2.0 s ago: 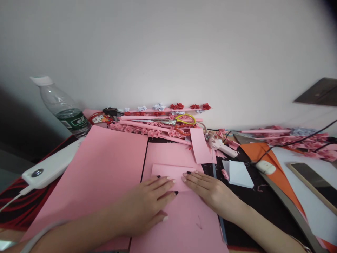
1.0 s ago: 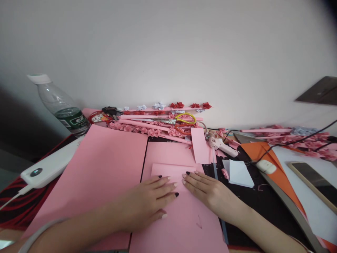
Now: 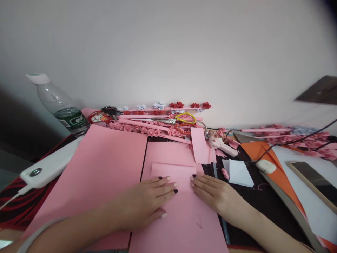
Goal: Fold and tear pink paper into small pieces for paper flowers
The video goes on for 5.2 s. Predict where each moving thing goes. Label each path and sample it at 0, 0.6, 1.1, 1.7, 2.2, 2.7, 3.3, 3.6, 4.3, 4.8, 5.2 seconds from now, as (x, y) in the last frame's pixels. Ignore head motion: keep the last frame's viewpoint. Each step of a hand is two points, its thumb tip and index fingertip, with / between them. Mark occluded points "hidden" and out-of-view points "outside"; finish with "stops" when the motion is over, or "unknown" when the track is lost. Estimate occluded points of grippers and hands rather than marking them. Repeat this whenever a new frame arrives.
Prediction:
square of pink paper: (174, 176) (174, 176) (174, 177) (174, 176) (174, 174) (169, 174) (174, 176) (176, 176) (171, 173) (173, 170) (173, 169)
left hand: (165, 214)/(180, 193) (162, 182)/(174, 175) (165, 184)/(174, 183) (166, 190)/(175, 190) (164, 193)/(175, 188) (164, 194)/(172, 191) (160, 194)/(176, 188) (167, 184)/(179, 173) (156, 168)/(161, 160) (169, 159)/(173, 161) (174, 159)/(177, 162)
right hand: (201, 192)/(191, 187) (203, 198)/(189, 187) (203, 198)/(189, 187) (194, 207)/(179, 189) (185, 207)/(172, 181) (174, 191)/(167, 169) (183, 188)/(179, 167) (182, 188)/(179, 168) (188, 174)/(183, 161) (184, 162)/(179, 166) (185, 161)/(178, 163)

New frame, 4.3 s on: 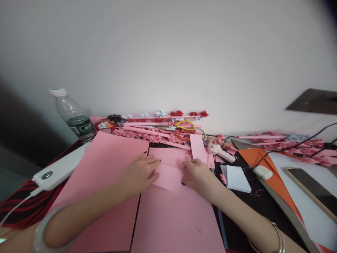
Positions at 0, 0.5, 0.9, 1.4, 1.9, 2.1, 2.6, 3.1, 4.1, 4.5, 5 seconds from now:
square of pink paper: (171, 178) (173, 175) (173, 173) (168, 169) (185, 175) (191, 166) (185, 174) (175, 165) (177, 160) (177, 159) (177, 164)
left hand: (157, 173)/(162, 165) (169, 164)/(173, 166) (174, 164)/(176, 167) (166, 159)/(166, 163) (165, 161)/(166, 165) (159, 154)/(161, 155) (168, 173)/(174, 157) (162, 158)/(162, 152) (164, 163)/(165, 153) (164, 165)/(165, 154) (162, 162)/(163, 161)
right hand: (187, 178)/(183, 166) (184, 167)/(179, 170) (184, 165)/(177, 168) (203, 158)/(196, 162) (192, 163)/(195, 172) (199, 157)/(197, 162) (192, 165)/(190, 169) (192, 160)/(190, 165) (189, 166)/(187, 153) (191, 164)/(189, 153) (192, 162)/(190, 163)

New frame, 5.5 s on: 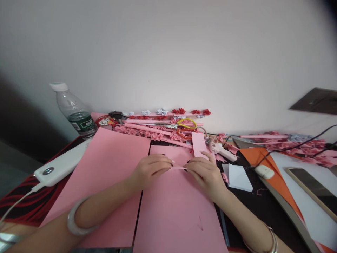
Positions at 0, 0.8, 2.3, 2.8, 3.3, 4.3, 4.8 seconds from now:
square of pink paper: (179, 168) (171, 157) (165, 167) (175, 160) (175, 169) (177, 171) (175, 169)
left hand: (168, 168)/(173, 169) (161, 159)/(168, 160) (169, 164)/(176, 157) (169, 163)/(172, 155) (170, 164)/(174, 159) (162, 157)/(166, 163) (165, 166)/(174, 157)
right hand: (190, 168)/(184, 169) (206, 156)/(198, 154) (182, 174)/(178, 162) (191, 161)/(184, 156) (191, 164)/(185, 165) (193, 163)/(189, 164) (189, 167)/(184, 156)

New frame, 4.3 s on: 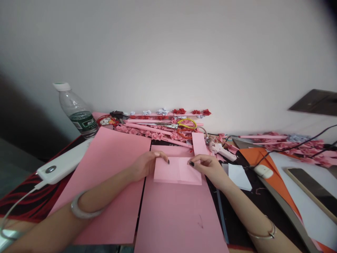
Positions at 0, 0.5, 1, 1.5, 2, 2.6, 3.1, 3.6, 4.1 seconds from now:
left hand: (163, 156)/(167, 162) (165, 166)/(175, 156) (165, 164)/(176, 162) (166, 164)/(176, 162) (163, 165)/(177, 168) (160, 165)/(176, 174) (169, 175)/(173, 178) (167, 176)/(175, 180) (166, 177)/(175, 181)
right hand: (193, 162)/(190, 164) (190, 167)/(185, 156) (191, 164)/(197, 166) (190, 171)/(198, 175) stops

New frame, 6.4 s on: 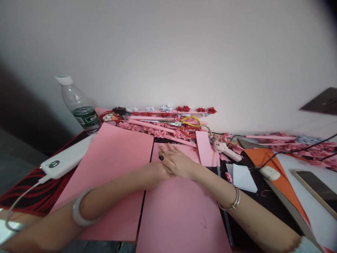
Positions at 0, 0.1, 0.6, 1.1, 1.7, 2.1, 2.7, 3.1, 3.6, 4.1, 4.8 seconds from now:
square of pink paper: hidden (173, 165) (179, 168) (180, 170) (178, 166) (181, 175) (192, 168) (192, 162) (186, 171) (183, 159) (184, 153)
left hand: (167, 177)/(180, 181) (166, 176)/(181, 180) (170, 158)/(177, 154) (172, 161)/(176, 161) (171, 158)/(174, 160) (175, 161)/(178, 163) (170, 156)/(171, 159) (175, 170)/(175, 142) (170, 158)/(174, 154) (168, 152)/(165, 135) (171, 160)/(172, 150)
right hand: (163, 159)/(158, 153) (170, 154)/(166, 147) (187, 162)/(188, 162) (191, 163)/(186, 163) (202, 158)/(196, 159) (195, 166)/(189, 167) (203, 157)/(201, 162) (203, 156)/(203, 160) (196, 161)/(193, 161) (201, 155)/(199, 152) (195, 163)/(193, 151)

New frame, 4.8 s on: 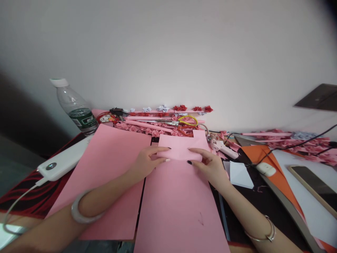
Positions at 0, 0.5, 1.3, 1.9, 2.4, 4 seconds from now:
square of pink paper: (180, 152) (180, 156) (179, 166) (175, 156) (177, 165) (167, 160)
left hand: (168, 159)/(169, 148) (166, 156)/(168, 153) (170, 164)/(176, 166) (164, 157)/(171, 159) (168, 162)/(175, 165) (172, 165)/(175, 153)
right hand: (191, 161)/(190, 149) (194, 159)/(191, 150) (188, 166)/(181, 164) (199, 158)/(190, 156) (188, 166)/(179, 165) (184, 174)/(181, 157)

